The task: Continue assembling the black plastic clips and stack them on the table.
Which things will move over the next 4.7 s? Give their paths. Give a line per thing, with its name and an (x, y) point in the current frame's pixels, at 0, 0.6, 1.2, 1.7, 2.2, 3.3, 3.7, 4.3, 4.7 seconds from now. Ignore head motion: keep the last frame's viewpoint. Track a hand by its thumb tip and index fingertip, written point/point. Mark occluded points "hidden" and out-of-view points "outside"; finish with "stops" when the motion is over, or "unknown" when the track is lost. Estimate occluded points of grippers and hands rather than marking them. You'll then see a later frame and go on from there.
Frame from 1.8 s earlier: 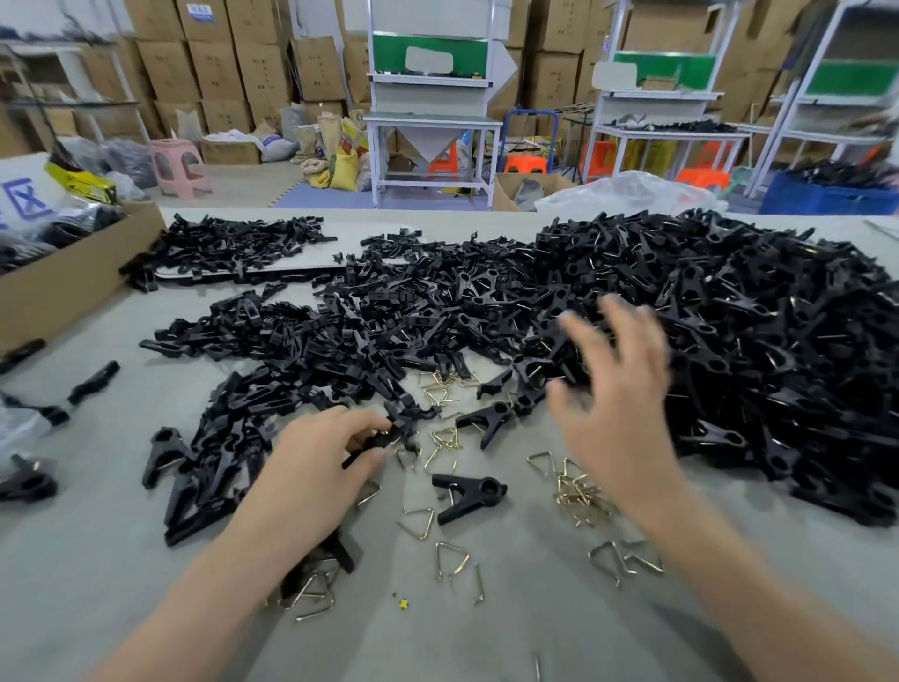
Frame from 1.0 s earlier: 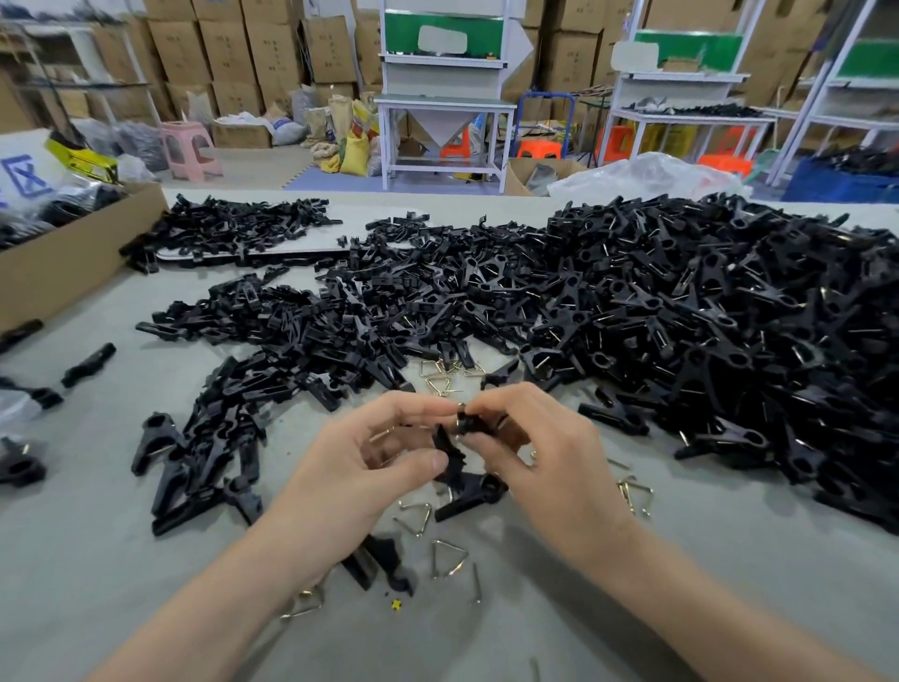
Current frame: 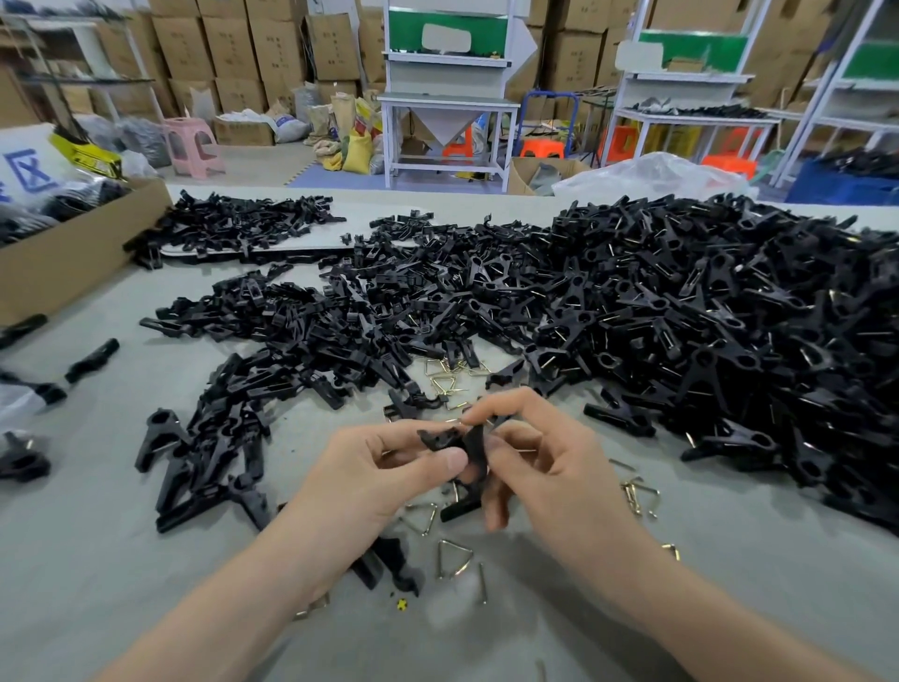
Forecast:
black plastic clip half: (476, 447) (470, 418) (451, 432) (447, 435) (448, 432) (442, 427) (438, 424) (442, 431) (444, 432)
left hand: (483, 459)/(478, 432) (460, 462)/(468, 434) (462, 464)/(463, 432) (469, 477)/(476, 423) (465, 475)/(468, 417) (460, 462)/(445, 424) (455, 461)/(439, 423) (457, 470)/(442, 433) (459, 469)/(443, 431)
right hand: (480, 438)/(461, 420) (464, 436)/(470, 416) (460, 448)/(450, 430) (463, 445)/(453, 441) (469, 441)/(463, 437) (546, 418)/(537, 427) (534, 448)/(536, 436) (550, 447)/(544, 437) (532, 436)/(507, 413)

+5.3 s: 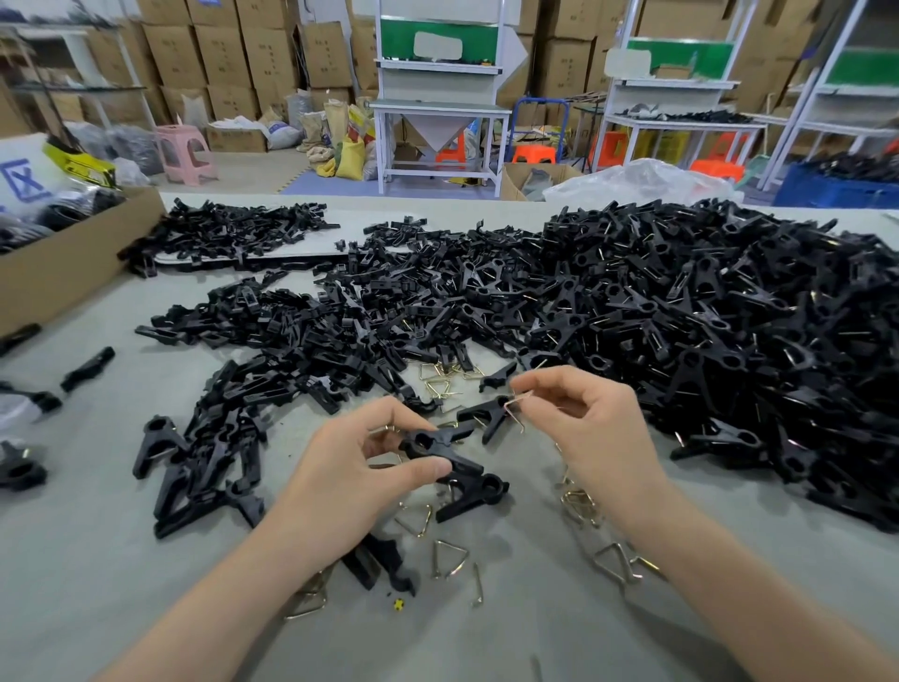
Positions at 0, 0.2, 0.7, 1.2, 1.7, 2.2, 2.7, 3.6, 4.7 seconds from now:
black plastic clip half: (442, 454) (443, 456) (443, 448) (450, 450) (455, 457) (453, 448) (455, 449) (478, 480) (479, 466)
black plastic clip half: (440, 436) (440, 435) (441, 426) (447, 428) (453, 434) (455, 423) (458, 424) (476, 449) (488, 434)
brass wire spring: (514, 411) (522, 398) (492, 420) (476, 427) (475, 434) (478, 429) (477, 436) (497, 463) hidden
left hand: (455, 473)/(442, 436) (456, 472)/(441, 435) (455, 469)/(437, 432) (462, 473)/(445, 439) (464, 479)/(449, 443) (475, 469)/(444, 436) (471, 477)/(452, 437) (485, 481)/(492, 419) (478, 465)/(488, 411)
right hand: (518, 402)/(506, 385) (529, 394)/(513, 376) (500, 421)/(508, 413) (476, 437)/(485, 443) (483, 423)/(468, 454) (490, 424)/(470, 436) (479, 439)/(468, 449) (502, 457)/(419, 449) (477, 460)/(438, 449)

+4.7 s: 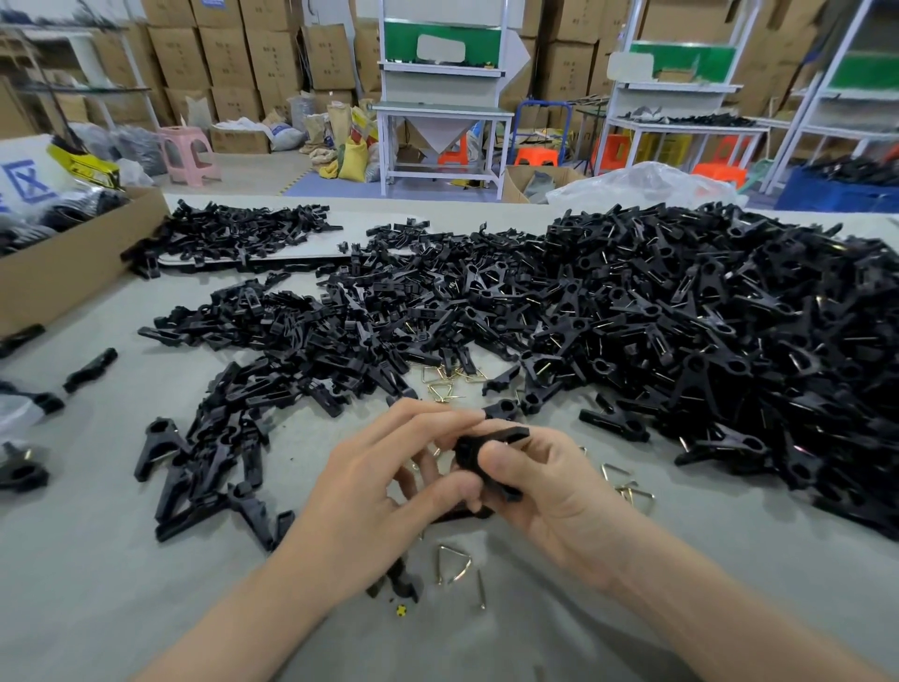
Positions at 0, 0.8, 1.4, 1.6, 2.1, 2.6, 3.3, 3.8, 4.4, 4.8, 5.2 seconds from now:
black plastic clip half: hidden hidden hidden (473, 441) (516, 440) (505, 417) (477, 454) (472, 461) (477, 465) stops
black plastic clip half: hidden hidden hidden hidden (433, 542) (426, 420) (440, 451) (444, 457) (448, 473) (454, 485) (454, 483)
assembled black plastic clip: (464, 510) (464, 510) (464, 510) (464, 510) (469, 459) (462, 452) stops
left hand: (482, 470)/(492, 415) (350, 413)/(349, 414) (438, 446)/(442, 443) (446, 461)/(454, 422) (424, 528)/(460, 531) (443, 446)/(414, 448) (446, 454)/(452, 414) (448, 461)/(457, 426) (457, 476)/(465, 429) (468, 487)/(475, 419) (466, 489)/(472, 424)
right hand: (481, 465)/(441, 454) (469, 448)/(469, 372) (444, 470)/(437, 414) (460, 460)/(456, 427) (475, 441)/(471, 435) (476, 434)/(474, 418) (462, 446)/(435, 423) (468, 448)/(439, 477) (467, 452)/(455, 494) (461, 447)/(458, 492) (463, 447)/(449, 474)

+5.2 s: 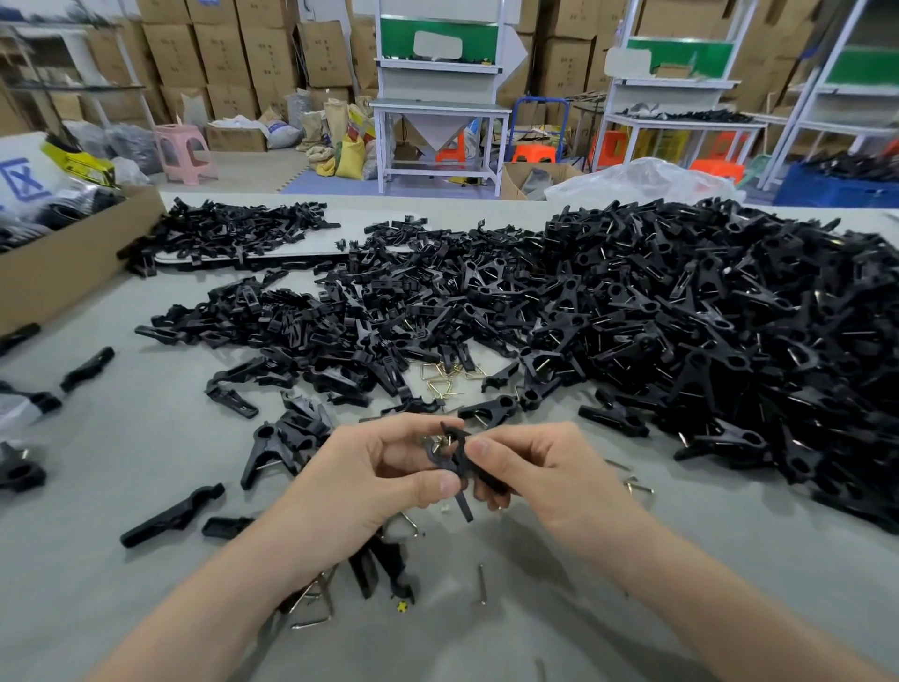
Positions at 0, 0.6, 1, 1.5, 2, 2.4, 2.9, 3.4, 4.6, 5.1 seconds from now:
black plastic clip half: (478, 463) (479, 461) (478, 462) (461, 434) (462, 436) (463, 441) (466, 453) (407, 391) (456, 432) (460, 434)
black plastic clip half: (454, 480) (455, 478) (454, 479) (448, 459) (448, 455) (446, 456) (444, 467) (410, 408) (457, 451) (460, 453)
brass wire spring: hidden hidden hidden hidden hidden hidden hidden hidden (567, 426) (547, 433)
left hand: (466, 485)/(471, 421) (467, 486)/(470, 415) (466, 484)/(469, 413) (455, 475)/(456, 410) (449, 464)/(454, 435) (439, 452)/(459, 429) (463, 458)/(473, 433) (409, 420)/(405, 394) (458, 469)/(450, 430) (465, 472)/(457, 436)
right hand: (462, 444)/(449, 470) (461, 446)/(445, 466) (460, 443)/(452, 478) (472, 449)/(465, 438) (472, 440)/(461, 436) (472, 440)/(460, 438) (466, 452)/(451, 465) (488, 502)/(491, 468) (558, 431)/(557, 427) (551, 414)/(545, 412)

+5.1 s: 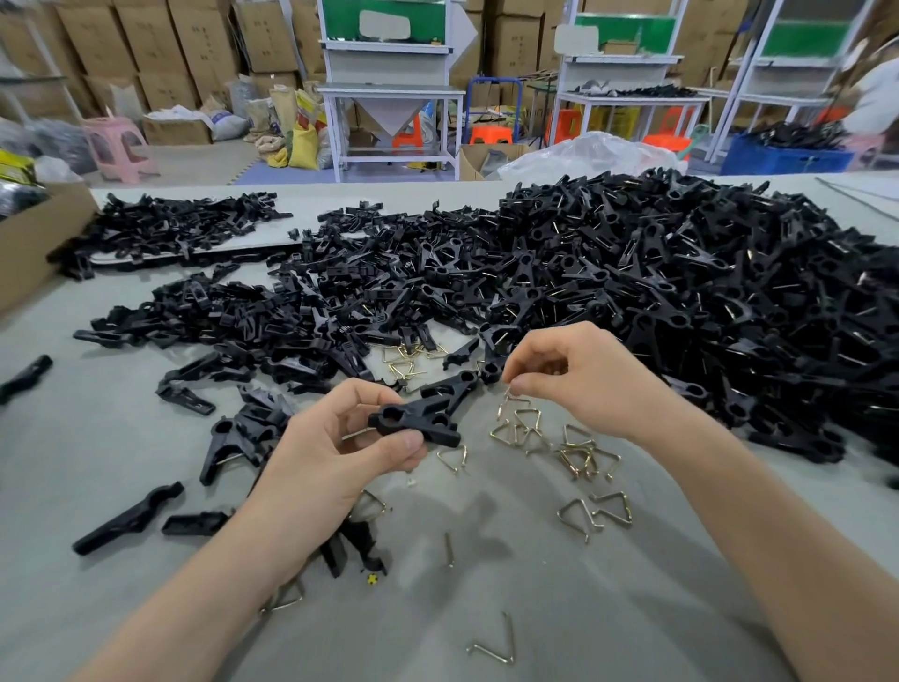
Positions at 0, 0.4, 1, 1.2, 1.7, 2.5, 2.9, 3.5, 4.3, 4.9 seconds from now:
black plastic clip half: (416, 408) (414, 410) (402, 403) (410, 408) (416, 414) (423, 415) (424, 417) (435, 412) (423, 414) (528, 312)
black plastic clip half: (417, 426) (415, 426) (412, 422) (420, 426) (425, 434) (428, 437) (424, 441) (438, 437) (429, 441) (517, 340)
brass wire spring: (506, 402) (512, 389) (445, 401) (443, 415) (441, 418) (449, 421) (452, 421) (458, 421) hidden hidden
left hand: (422, 444)/(414, 410) (421, 446)/(410, 411) (431, 445)/(402, 417) (428, 452)/(407, 425) (432, 460)/(408, 428) (436, 460)/(413, 428) (438, 463)/(416, 425) (444, 456)/(433, 417) (452, 457)/(434, 391) (417, 459)/(425, 383)
right hand: (509, 384)/(503, 383) (516, 372)/(503, 372) (443, 396)/(462, 421) (441, 408)/(464, 433) (442, 417)/(466, 437) (450, 422)/(480, 442) (436, 424)/(473, 446) (478, 400)/(390, 432) (443, 403)/(374, 420) (510, 303)/(482, 312)

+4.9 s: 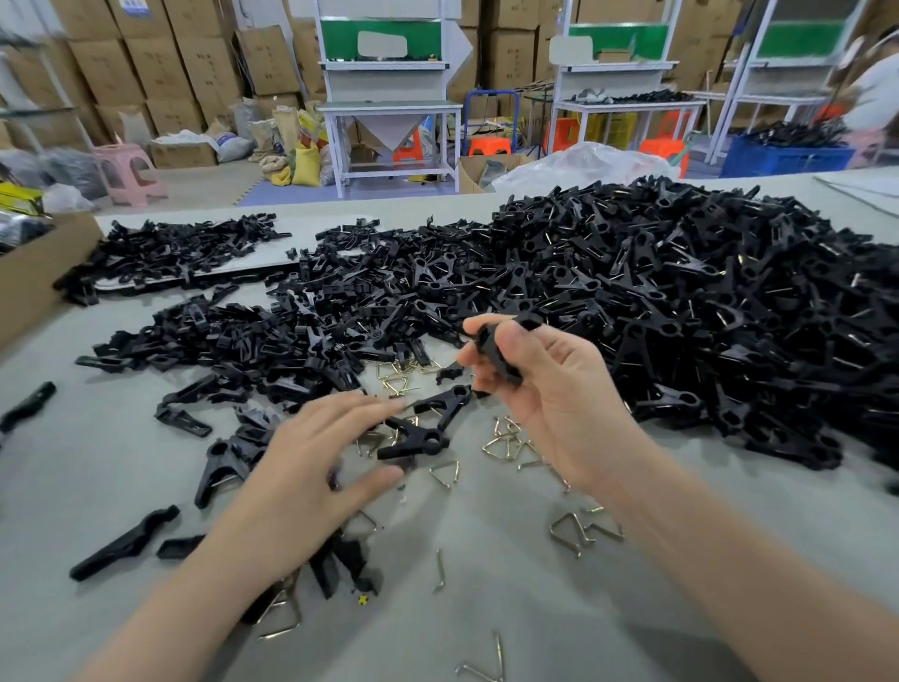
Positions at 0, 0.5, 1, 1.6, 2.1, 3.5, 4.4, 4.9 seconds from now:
black plastic clip half: hidden (366, 409) (366, 409) (355, 410) (365, 423) (391, 448) (393, 450) (371, 427)
black plastic clip half: hidden hidden hidden hidden (413, 425) (400, 421) (400, 426) (369, 418)
left hand: (406, 477)/(414, 400) (349, 433)/(359, 371) (371, 491)/(384, 416) (356, 429)/(339, 428) (380, 426)/(395, 409) (398, 453)/(414, 426) (404, 458)/(417, 432) (387, 446)/(394, 405)
right hand: (489, 321)/(464, 330) (500, 338)/(566, 244) (381, 510)/(352, 465) (348, 522)/(352, 512) (416, 421)/(423, 424) (418, 444)/(413, 441) (415, 449)/(418, 447) (492, 385)/(495, 397)

